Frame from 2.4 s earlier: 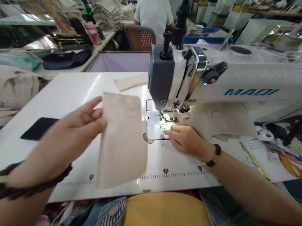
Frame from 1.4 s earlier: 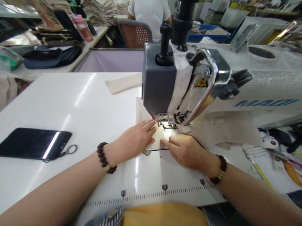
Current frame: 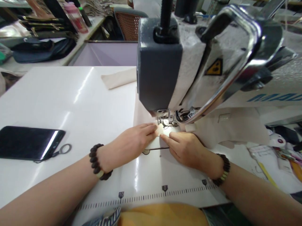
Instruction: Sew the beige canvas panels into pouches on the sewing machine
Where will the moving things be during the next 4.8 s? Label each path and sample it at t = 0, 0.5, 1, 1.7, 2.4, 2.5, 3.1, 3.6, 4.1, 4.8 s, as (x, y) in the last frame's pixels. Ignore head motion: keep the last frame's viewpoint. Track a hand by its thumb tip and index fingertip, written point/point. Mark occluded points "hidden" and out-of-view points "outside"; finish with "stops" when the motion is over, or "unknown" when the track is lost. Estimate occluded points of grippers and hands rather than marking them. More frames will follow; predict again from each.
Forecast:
beige canvas pouch panel: (145, 118) (143, 112) (142, 112) (128, 143) (128, 130) (128, 126) (126, 116) (125, 108) (126, 89) (126, 89)
left hand: (155, 137)/(159, 137) (156, 127)/(158, 128) (155, 125)/(158, 126) (154, 156)/(161, 153) (152, 139)/(161, 140) (153, 136)/(162, 135) (154, 126)/(160, 124) (148, 126)/(148, 121) (153, 128)/(149, 122) (160, 157)/(152, 145)
right hand: (168, 142)/(162, 139) (168, 140)/(160, 132) (169, 140)/(161, 134) (173, 152)/(168, 153) (169, 143)/(164, 142) (169, 140)/(162, 136) (170, 139)/(161, 129) (169, 138)/(160, 129) (196, 148)/(197, 151) (219, 152)/(211, 145)

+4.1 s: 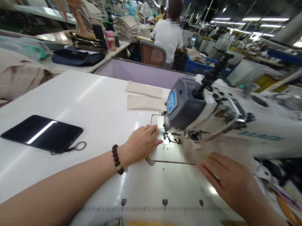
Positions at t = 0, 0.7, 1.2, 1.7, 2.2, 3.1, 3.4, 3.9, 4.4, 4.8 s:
beige canvas pouch panel: (217, 151) (225, 154) (229, 156) (219, 218) (145, 179) (147, 168) (146, 167) (148, 168) (149, 168) (146, 167)
left hand: (162, 142)/(157, 136) (169, 168)/(159, 157) (169, 175)/(163, 164) (193, 220)/(196, 224) unknown
right hand: (200, 165)/(199, 169) (217, 173)/(211, 166) (246, 179)/(236, 175) outside outside/(178, 202) (172, 177)/(166, 169) (171, 176)/(167, 169) (170, 177)/(168, 171) (170, 180)/(168, 172) (170, 175)/(167, 169)

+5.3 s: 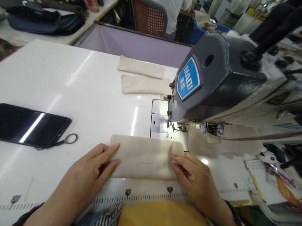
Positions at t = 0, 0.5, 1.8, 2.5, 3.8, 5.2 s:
beige canvas pouch panel: (146, 157) (145, 157) (149, 156) (139, 156) (160, 123) (159, 115)
left hand: (118, 158)/(122, 145) (117, 158)/(120, 144) (151, 167)/(150, 146) (121, 156)/(118, 134) (163, 135)/(164, 129) (166, 137)/(166, 137)
right hand: (175, 163)/(170, 158) (176, 162)/(169, 156) (155, 167)/(151, 153) (154, 167)/(149, 152) (177, 144)/(169, 140) (177, 141)/(170, 132)

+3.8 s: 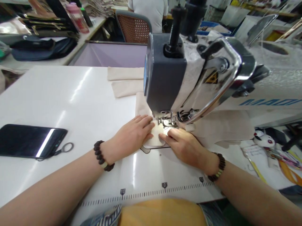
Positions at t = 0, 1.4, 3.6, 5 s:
beige canvas pouch panel: (149, 122) (147, 115) (128, 131) (118, 153)
left hand: (153, 134)/(154, 128) (155, 135)/(156, 135) (154, 140)/(159, 142) (128, 176)/(144, 163)
right hand: (167, 140)/(161, 138) (168, 137)/(160, 130) (168, 142)/(163, 140) (172, 141)/(167, 142)

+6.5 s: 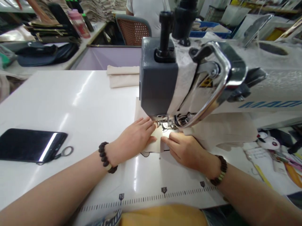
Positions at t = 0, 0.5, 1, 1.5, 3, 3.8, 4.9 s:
beige canvas pouch panel: (148, 126) (147, 125) (148, 124) (148, 121) (128, 144) (129, 132) (112, 120)
left hand: (157, 137)/(157, 129) (156, 135)/(154, 131) (157, 132)/(155, 129) (154, 140)/(158, 141) (155, 155)/(157, 156) (153, 140)/(160, 139) (148, 132)/(150, 133)
right hand: (169, 144)/(164, 144) (169, 141)/(162, 139) (169, 141)/(161, 136) (167, 145)/(162, 143) (170, 149)/(165, 150) (169, 145)/(161, 140) (169, 141)/(160, 133)

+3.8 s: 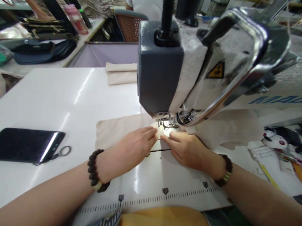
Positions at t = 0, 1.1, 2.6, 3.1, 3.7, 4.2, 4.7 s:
beige canvas pouch panel: (127, 131) (123, 118) (120, 91) stops
beige canvas pouch panel: (228, 127) (228, 127) (214, 123) (214, 122) (217, 150) (173, 182) (156, 178)
left hand: (153, 140)/(160, 138) (148, 131)/(150, 131) (143, 153)/(150, 156) unknown
right hand: (170, 144)/(162, 139) (170, 140)/(161, 132) (210, 130)/(207, 136) (211, 130)/(209, 137) (265, 211)/outside (209, 219)/(193, 199) (190, 215)/(173, 188)

